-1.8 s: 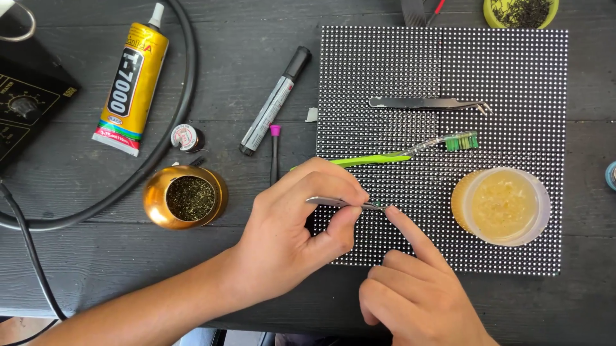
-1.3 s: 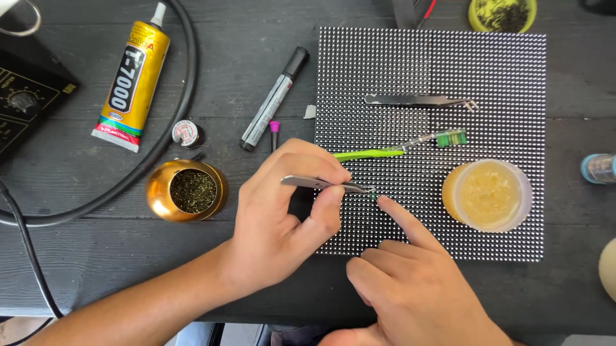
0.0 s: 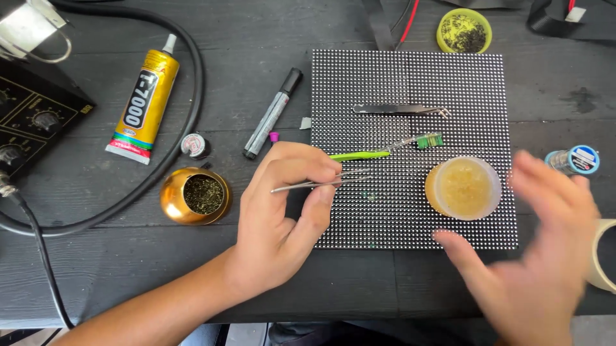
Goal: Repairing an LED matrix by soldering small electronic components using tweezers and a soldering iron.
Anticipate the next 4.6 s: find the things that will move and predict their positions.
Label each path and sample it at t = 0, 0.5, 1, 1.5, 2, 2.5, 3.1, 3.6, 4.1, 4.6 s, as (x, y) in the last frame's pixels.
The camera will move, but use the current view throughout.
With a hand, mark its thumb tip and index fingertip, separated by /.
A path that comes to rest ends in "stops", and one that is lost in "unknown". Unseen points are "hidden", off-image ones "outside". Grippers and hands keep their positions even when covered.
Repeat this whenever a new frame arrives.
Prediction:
silver curved tweezers: (322, 183) (378, 256) (370, 247) (368, 241) (322, 179) (333, 181) (323, 180) (306, 179) (303, 179) (312, 182)
round plastic tub of yellow flux: (464, 188) (420, 225) (417, 229) (419, 228) (470, 182) (463, 180) stops
left hand: (322, 185)/(330, 176) (373, 264)/(388, 253) (370, 241)/(379, 242) (370, 242)/(378, 238) (323, 178)/(328, 175) (332, 182)/(339, 181) (329, 182)/(333, 180) (312, 175)/(314, 179) (311, 178)/(313, 180) (318, 182)/(322, 181)
right hand: (438, 236)/(511, 180) (393, 248)/(460, 203) (386, 248)/(457, 212) (386, 252)/(456, 209) (448, 200)/(500, 156) (383, 301)/(407, 285) (320, 343)/(368, 285) outside/(363, 284) outside/(358, 295) outside/(395, 323)

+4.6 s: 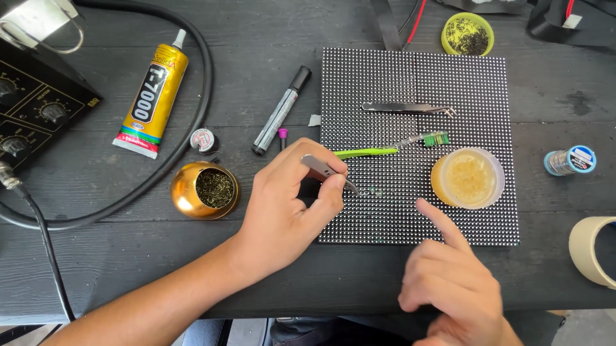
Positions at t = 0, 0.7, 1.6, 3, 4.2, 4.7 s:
silver curved tweezers: (332, 174) (358, 175) (504, 339) (539, 277) (507, 219) (503, 237)
round plastic tub of yellow flux: (468, 179) (468, 179) (468, 179) (468, 179) (468, 179) (478, 194)
left hand: (337, 175)/(341, 173) (362, 173)/(364, 170) (522, 336)/(544, 308) (578, 278)/(540, 300) (509, 211)/(517, 218) (507, 228)/(523, 230)
right hand: outside/(412, 312) outside/(561, 324) outside outside (510, 236)/(576, 173) (492, 218)/(559, 173)

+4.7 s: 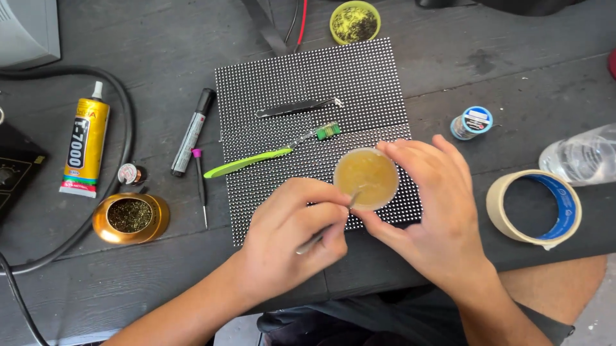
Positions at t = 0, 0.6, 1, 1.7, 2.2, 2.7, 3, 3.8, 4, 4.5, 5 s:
silver curved tweezers: (332, 223) (337, 217) (336, 221) (336, 218) (336, 221) (385, 244) (426, 250) (430, 242) (430, 243) (411, 245) (406, 235)
left hand: (342, 214)/(343, 214) (346, 213)/(347, 213) (346, 213)/(346, 213) (346, 210)/(347, 210) (346, 210)/(347, 214) (385, 253)/(393, 244) (431, 256)/(436, 236) (436, 249)/(441, 230) (435, 249)/(440, 230) (419, 261)/(417, 245) (407, 251)/(404, 245)
right hand: (357, 203)/(388, 151) (362, 207)/(397, 162) (362, 205)/(397, 160) (361, 208)/(395, 160) (361, 209)/(392, 158) (532, 221)/(516, 217) (549, 271)/(490, 280) (538, 296)/(483, 289) (519, 294)/(474, 286) (481, 289)/(465, 281) (489, 278)/(467, 274)

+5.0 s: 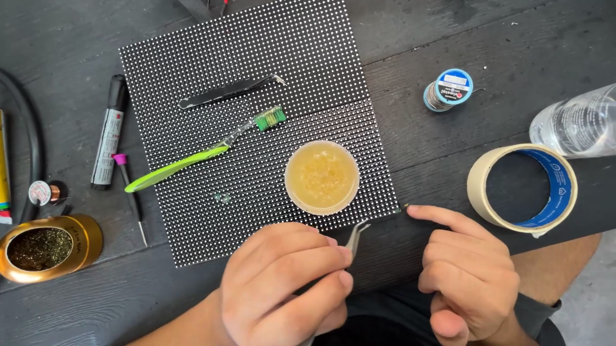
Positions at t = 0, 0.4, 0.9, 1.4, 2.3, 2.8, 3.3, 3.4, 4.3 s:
silver curved tweezers: (345, 269) (271, 275) (182, 265) (51, 240) (103, 240) (165, 288) (174, 308) (172, 306) (174, 300)
round plastic tub of yellow flux: (321, 177) (321, 177) (321, 177) (321, 177) (321, 177) (320, 185) (297, 218) (295, 217) (273, 223)
left hand: (342, 299)/(344, 279) (276, 311)/(272, 283) (211, 270)/(178, 269) (77, 234)/(49, 232) (106, 255)/(117, 223) (166, 303)/(174, 278) (180, 296)/(183, 298) (176, 296)/(182, 295) (174, 296)/(187, 286)
right hand: (449, 330)/(432, 294) (500, 326)/(445, 304) (468, 314)/(433, 302) (479, 285)/(445, 260) unknown

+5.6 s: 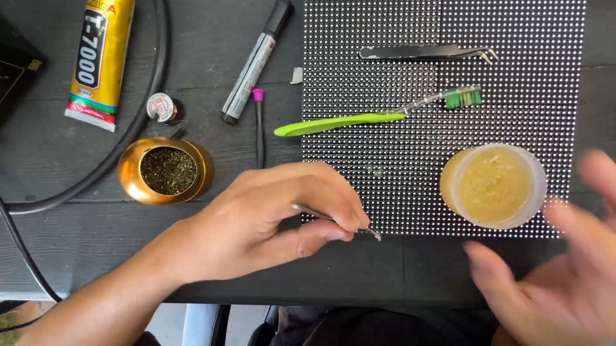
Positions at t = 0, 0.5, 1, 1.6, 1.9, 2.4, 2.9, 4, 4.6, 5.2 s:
silver curved tweezers: (337, 220) (329, 210) (326, 204) (307, 185) (305, 181) (309, 191) (316, 293) (359, 279) (353, 271) (336, 191)
left hand: (344, 231)/(346, 227) (335, 220)/(332, 212) (333, 216)/(327, 206) (313, 192)/(307, 183) (312, 184)/(305, 178) (317, 197)/(309, 187) (327, 291)/(339, 282) (365, 277)/(361, 294) (362, 278)/(361, 274) (343, 195)/(346, 185)
right hand: (481, 252)/(560, 214) (378, 309)/(393, 319) (369, 303)/(380, 319) (382, 296)/(399, 323) (381, 304)/(399, 326) (390, 313)/outside (403, 312)/(410, 343) (407, 312)/(410, 335) (390, 300)/(407, 326) (389, 297)/(412, 329)

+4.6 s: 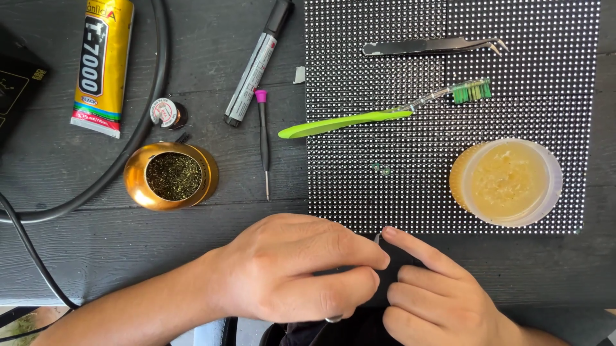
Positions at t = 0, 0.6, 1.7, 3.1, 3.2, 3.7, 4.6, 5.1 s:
silver curved tweezers: (356, 276) (336, 195) (340, 208) (363, 275) (366, 279) (365, 282) (298, 183) (241, 169)
left hand: (366, 283)/(365, 280) (344, 199)/(346, 189) (349, 213)/(351, 204) (368, 280)/(385, 274) (373, 283)/(385, 281) (373, 290)/(382, 286) (311, 177)/(289, 178) (279, 147)/(260, 154)
right hand: (396, 304)/(415, 330) (394, 301)/(419, 333) (398, 328)/(421, 345) (403, 329)/(403, 338) (405, 327)/(403, 336) outside/(408, 331) outside outside

